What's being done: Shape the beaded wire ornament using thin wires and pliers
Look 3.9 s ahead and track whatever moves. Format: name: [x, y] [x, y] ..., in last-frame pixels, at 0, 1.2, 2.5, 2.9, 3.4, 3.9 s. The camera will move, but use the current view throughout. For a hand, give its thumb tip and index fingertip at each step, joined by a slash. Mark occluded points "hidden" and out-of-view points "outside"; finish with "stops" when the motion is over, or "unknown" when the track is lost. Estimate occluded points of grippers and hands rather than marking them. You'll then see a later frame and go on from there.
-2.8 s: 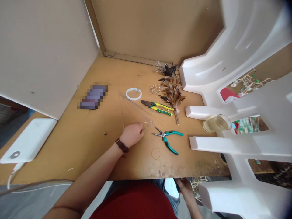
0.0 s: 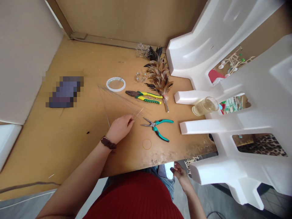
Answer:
short bent wire piece: [137, 114] [138, 115] [137, 115] [137, 115] [131, 116] [135, 113]
left hand: [133, 121]/[133, 122] [134, 121]/[133, 122] [134, 122]/[133, 122] [134, 121]/[133, 122] [126, 118]/[125, 121] [129, 118]/[129, 120]
right hand: [171, 169]/[171, 166] [177, 169]/[174, 170] [174, 171]/[171, 169] [171, 174]/[171, 168] [176, 162]/[173, 167] [177, 161]/[174, 167]

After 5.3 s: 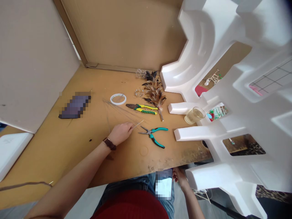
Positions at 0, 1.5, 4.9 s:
short bent wire piece: [137, 125] [136, 125] [131, 131]

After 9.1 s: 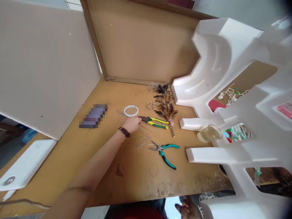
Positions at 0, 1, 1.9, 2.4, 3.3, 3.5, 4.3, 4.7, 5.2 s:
smartphone in a dark case: [173, 207] [172, 210] [172, 209] [173, 208] [188, 218] [184, 215] [181, 214] [179, 213] [176, 209]
right hand: [177, 204]/[180, 197] [177, 206]/[180, 197] [177, 206]/[180, 195] [177, 205]/[178, 202] outside/[191, 214] outside/[187, 212] unknown

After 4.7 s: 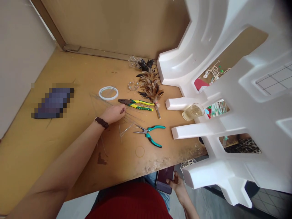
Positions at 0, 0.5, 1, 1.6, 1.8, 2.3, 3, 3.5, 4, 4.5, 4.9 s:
smartphone in a dark case: [165, 179] [163, 177] [163, 177] [162, 178] [162, 178] [162, 178] [162, 178] [162, 178] [165, 179] [169, 180] [175, 180]
right hand: [167, 180]/[169, 175] [166, 176]/[166, 170] [165, 176]/[166, 170] [164, 175]/[165, 168] [164, 175]/[166, 169] [169, 171]/[166, 170] [171, 168]/[166, 170] [172, 168]/[168, 170] unknown

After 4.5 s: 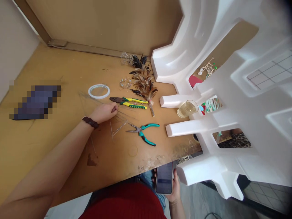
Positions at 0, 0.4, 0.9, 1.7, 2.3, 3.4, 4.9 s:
smartphone in a dark case: [164, 178] [170, 178] [172, 177] [172, 174] [169, 175] [156, 175] [152, 179]
right hand: [175, 170]/[160, 171] [177, 169]/[164, 168] [180, 170]/[169, 167] [181, 167]/[170, 166] [177, 168]/[169, 166] [165, 166]/[164, 162] [158, 171]/[156, 172]

